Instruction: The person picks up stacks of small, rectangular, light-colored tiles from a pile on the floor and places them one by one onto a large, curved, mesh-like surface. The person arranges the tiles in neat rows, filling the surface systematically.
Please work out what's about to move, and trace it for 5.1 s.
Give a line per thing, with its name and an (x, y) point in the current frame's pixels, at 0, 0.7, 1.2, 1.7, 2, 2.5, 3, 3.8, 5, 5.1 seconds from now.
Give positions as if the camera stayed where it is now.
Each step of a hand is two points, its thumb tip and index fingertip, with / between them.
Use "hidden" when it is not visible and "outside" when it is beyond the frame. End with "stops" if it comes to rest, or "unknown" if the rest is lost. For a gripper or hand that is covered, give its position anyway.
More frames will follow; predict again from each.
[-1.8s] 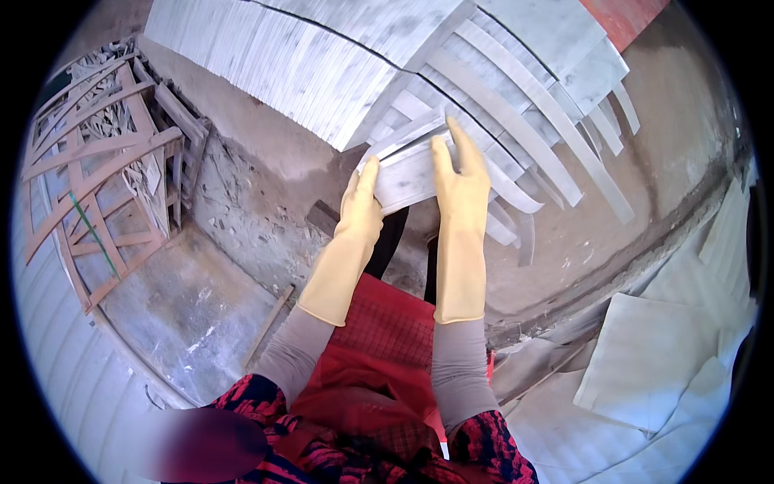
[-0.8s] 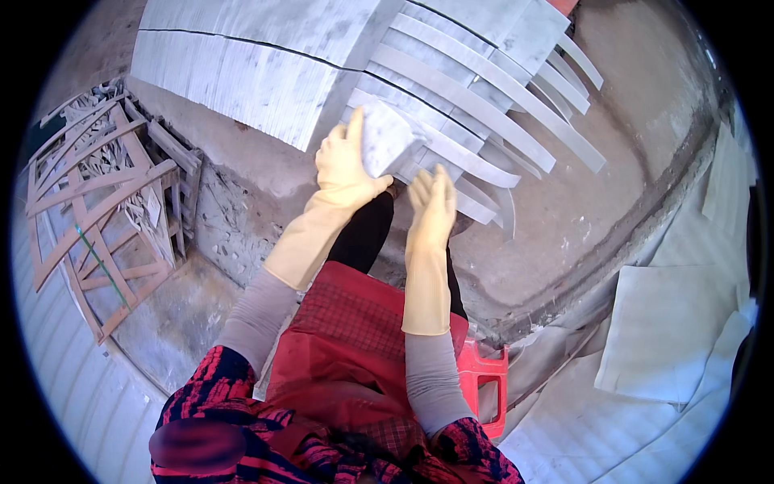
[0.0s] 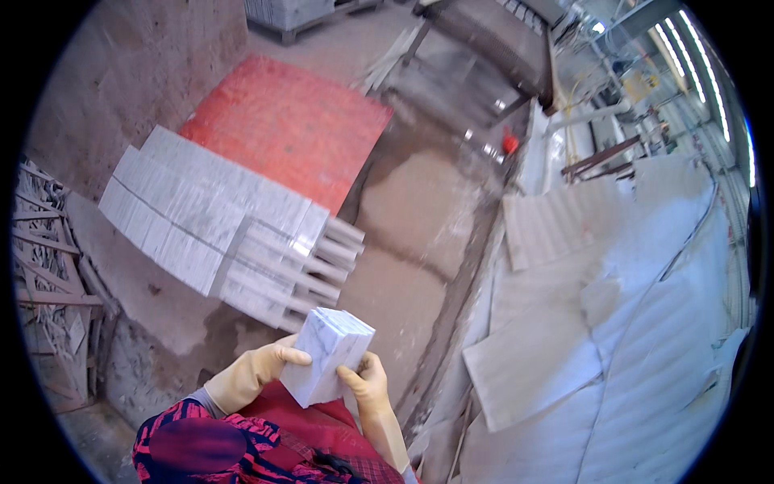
stack of white marble tiles: (327, 355) (473, 135) (511, 69) (499, 46) (483, 27) outside outside outside outside outside
left hand: (310, 358)/(335, 336) (469, 115)/(472, 130) (513, 56)/(510, 65) (507, 32)/(502, 39) (490, 10)/(487, 18) outside outside outside outside outside
right hand: (336, 366)/(345, 348) (486, 146)/(473, 146) (521, 78)/(510, 80) (505, 52)/(496, 58) (492, 35)/(483, 42) outside outside outside outside/(493, 3) (494, 0)/(493, 5)

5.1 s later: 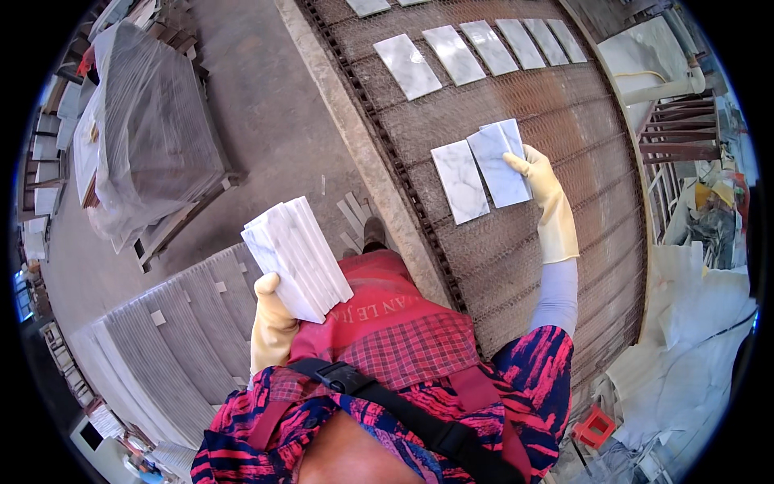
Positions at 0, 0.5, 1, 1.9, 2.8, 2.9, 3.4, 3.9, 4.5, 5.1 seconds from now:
stack of white marble tiles: (296, 259) (322, 248) (398, 219) (412, 198) (425, 210) (427, 209) (446, 198) (467, 191) (452, 203) (483, 243)
white marble tile: (496, 167) (493, 166) (492, 146) stops
white marble tile: (510, 139) (518, 149) (530, 142) stops
white marble tile: hidden hidden hidden hidden (558, 122) (562, 125) (575, 118) stops
white marble tile: hidden hidden hidden hidden hidden hidden hidden (497, 178) (592, 112) (592, 109)
left hand: (268, 275)/(301, 242) (293, 261)/(326, 233) (378, 228)/(407, 194) (404, 198)/(421, 194) (420, 214)/(431, 211) (422, 215)/(433, 210) (447, 210)/(456, 191) (467, 192)/(469, 184) (454, 203)/(461, 202) (492, 253)/(479, 231)
right hand: (504, 154)/(500, 149) (515, 151)/(508, 148) (515, 169)/(517, 155) (559, 139)/(555, 137) (560, 123)/(550, 127) (567, 120)/(559, 123) (571, 133)/(570, 131) (517, 194)/(503, 200) (603, 115)/(608, 108) (489, 251)/(488, 231)

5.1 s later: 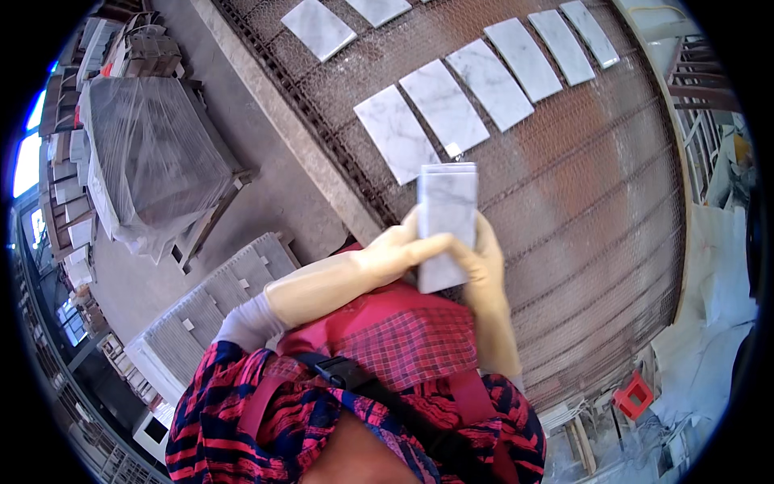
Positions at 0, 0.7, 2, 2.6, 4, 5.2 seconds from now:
stack of white marble tiles: (446, 225) (485, 260) hidden hidden hidden hidden
white marble tile: hidden hidden (563, 220) (590, 235) (512, 468) hidden
left hand: (449, 240)/(446, 209) (417, 271)/(432, 257) (400, 258)/(413, 236) (396, 268)/(409, 241) (446, 442)/(452, 436) (524, 463)/(525, 459)
right hand: (447, 237)/(462, 207) (491, 277)/(508, 245) (536, 232)/(572, 184) (564, 259)/(590, 246) (429, 436)/(441, 437) (465, 424)/(465, 420)

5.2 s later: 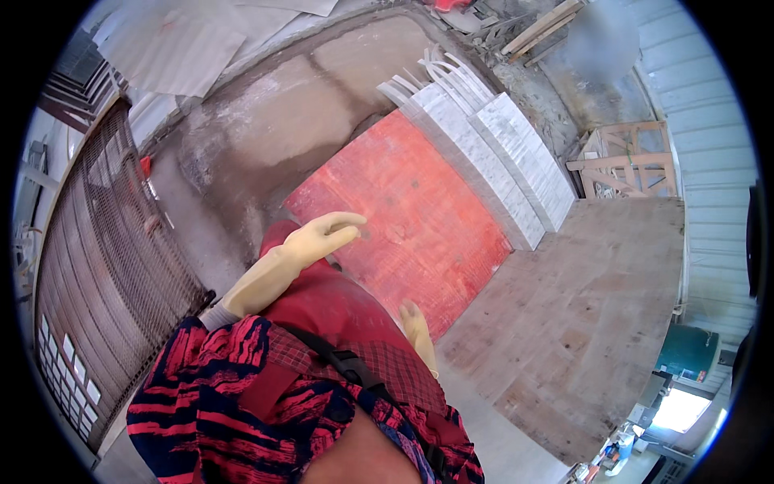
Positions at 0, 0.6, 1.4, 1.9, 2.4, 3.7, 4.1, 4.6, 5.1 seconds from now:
stack of white marble tiles: hidden hidden hidden hidden (486, 100) (471, 84) stops
stack of white marble tiles: hidden hidden hidden hidden hidden (505, 110) (500, 106) (496, 106) (506, 91)
left hand: (348, 234)/(356, 223) (331, 72)/(335, 74) (433, 50)/(450, 51) (487, 90)/(506, 100) (481, 90)/(499, 99) (461, 77)/(480, 84) stops
right hand: (396, 306)/(400, 298) (356, 143)/(361, 147) (408, 82)/(413, 91) (400, 73)/(399, 83) (416, 54)/(415, 62) (495, 101)/(512, 110) (489, 101)/(508, 106) (487, 103)/(506, 108) (496, 84)/(515, 99)

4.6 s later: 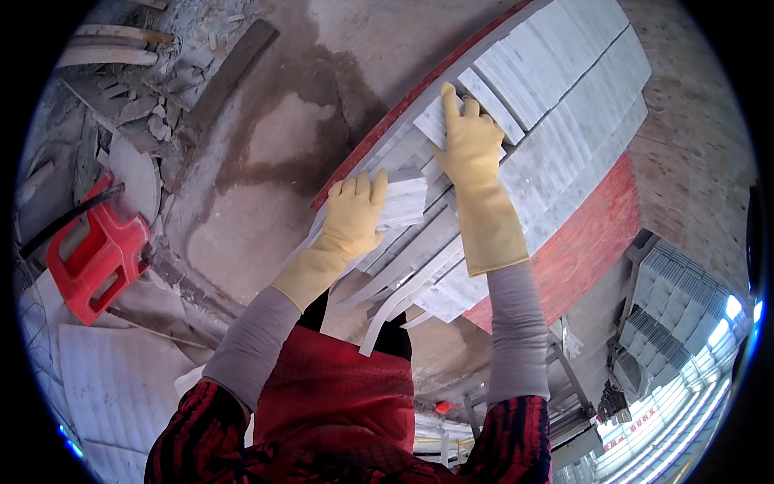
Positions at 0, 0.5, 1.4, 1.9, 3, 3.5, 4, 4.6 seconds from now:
stack of white marble tiles: (395, 203) (395, 201) (394, 444) outside (571, 471) (621, 425) (644, 417) (630, 422)
stack of white marble tiles: (450, 126) (431, 120) (412, 476) (433, 473) (523, 468) (568, 447) (583, 439) (577, 441)
left hand: (377, 229)/(382, 172) (376, 217)/(382, 167) (391, 459)/(399, 428) outside/(489, 482) (577, 477)/(572, 462) (631, 426)/(619, 420) (649, 420)/(638, 413) (635, 425)/(625, 419)
right hand: (442, 151)/(449, 90) (413, 160)/(454, 86) (420, 482)/(422, 468) (439, 481)/(437, 468) (526, 474)/(523, 464) (569, 453)/(563, 446) (587, 441)/(578, 441) (580, 443)/(574, 441)

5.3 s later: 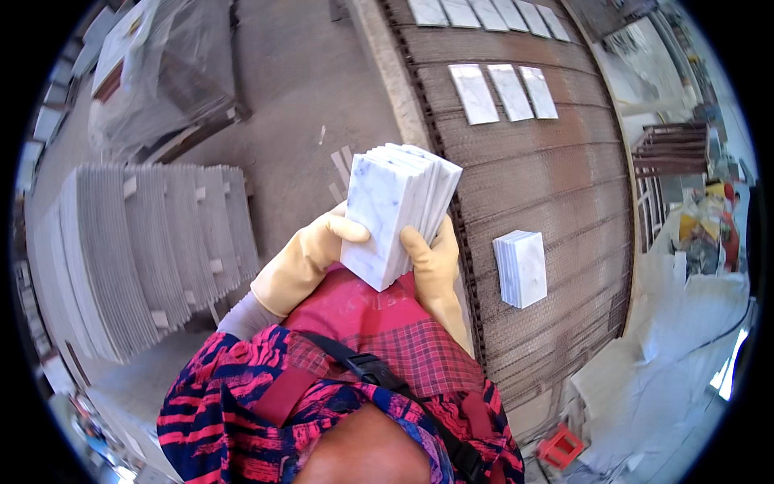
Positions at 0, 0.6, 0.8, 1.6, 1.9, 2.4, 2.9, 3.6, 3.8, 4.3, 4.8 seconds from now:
stack of white marble tiles: (393, 214) (442, 115) (433, 111) (403, 135) (408, 141) (416, 140) (421, 145) (433, 154) (442, 158) (472, 168) (450, 175)
white marble tile: hidden (495, 127) (554, 102) (559, 87) stops
white marble tile: hidden hidden hidden hidden hidden hidden (604, 75) (616, 155) (616, 160) (620, 170) (620, 170)
left hand: (360, 233)/(402, 200) (439, 112)/(446, 114) (426, 109)/(435, 112) (399, 131)/(406, 138) (404, 137)/(408, 145) (418, 131)/(412, 145) (424, 137)/(415, 150) (432, 151)/(431, 158) (441, 155)/(438, 160) (471, 170)/(472, 171) (450, 177)/(448, 171)
right hand: (398, 229)/(418, 204) (509, 125)/(506, 132) (564, 103)/(558, 110) (577, 85)/(573, 89) (583, 86)/(579, 89) (592, 86)/(591, 89) (597, 84)/(593, 89) (610, 161)/(606, 164) (609, 166)/(604, 170) (604, 165)/(609, 161) (582, 98)/(591, 96)

